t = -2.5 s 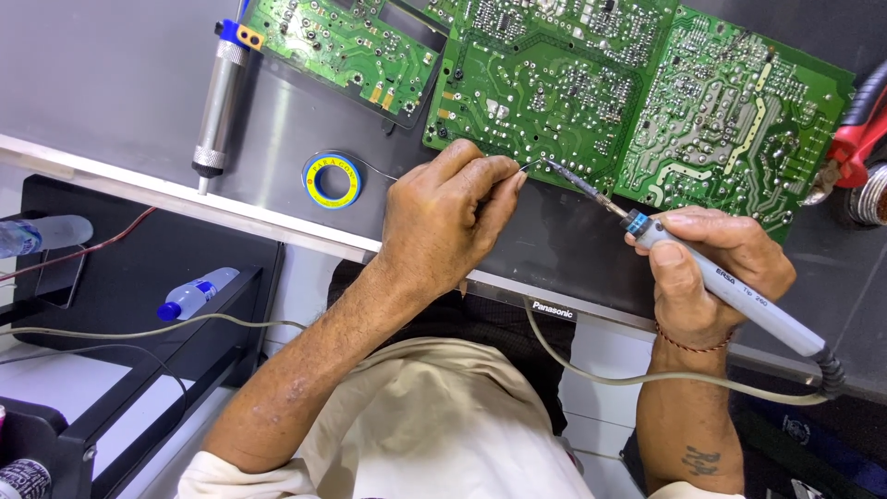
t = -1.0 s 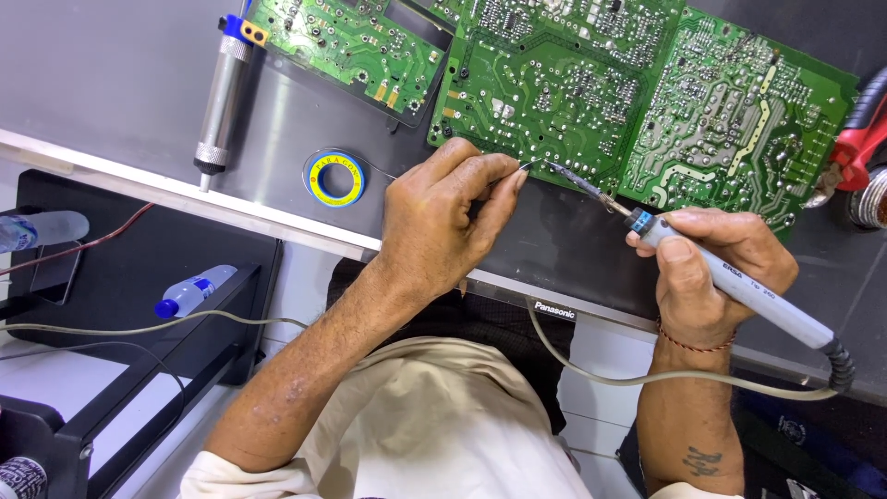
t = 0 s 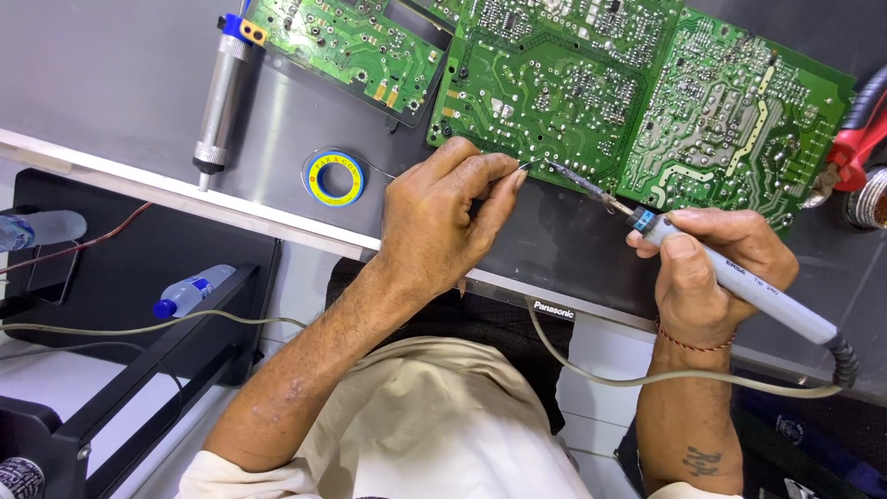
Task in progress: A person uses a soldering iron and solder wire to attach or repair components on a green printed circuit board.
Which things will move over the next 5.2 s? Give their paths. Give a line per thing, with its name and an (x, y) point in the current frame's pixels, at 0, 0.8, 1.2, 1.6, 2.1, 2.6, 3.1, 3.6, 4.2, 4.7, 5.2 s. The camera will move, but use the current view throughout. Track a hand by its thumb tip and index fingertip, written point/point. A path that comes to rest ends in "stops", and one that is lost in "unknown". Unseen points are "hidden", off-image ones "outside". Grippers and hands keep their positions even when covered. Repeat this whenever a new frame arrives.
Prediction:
gray soldering iron: (669, 237) (678, 242) (811, 309) outside outside (854, 261) (713, 237) (684, 233) (678, 235) (672, 231) (672, 231)
left hand: (519, 171)/(511, 169) (515, 174)/(511, 170) (512, 170)/(508, 172) (522, 170)/(519, 179) (514, 172)/(507, 190) (515, 163)/(507, 169) stops
right hand: (676, 233)/(680, 217) (687, 240)/(693, 221) (826, 316)/(836, 301) outside outside unknown

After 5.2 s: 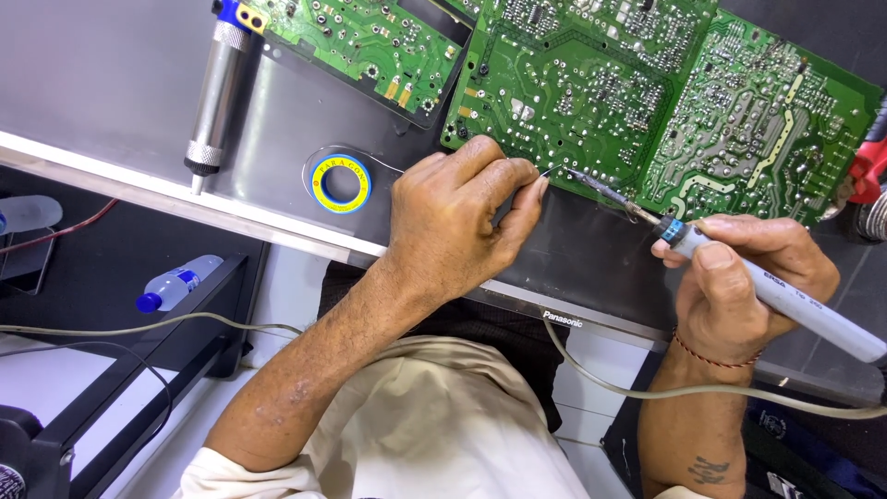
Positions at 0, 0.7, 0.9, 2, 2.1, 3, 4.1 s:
gray soldering iron: (697, 248) (687, 259) stops
right hand: (707, 241)/(710, 225) (705, 254)/(693, 247) (702, 250)/(689, 242) (705, 248)/(689, 239) (705, 248)/(690, 239) (705, 250)/(690, 242) (699, 253)/(691, 248)

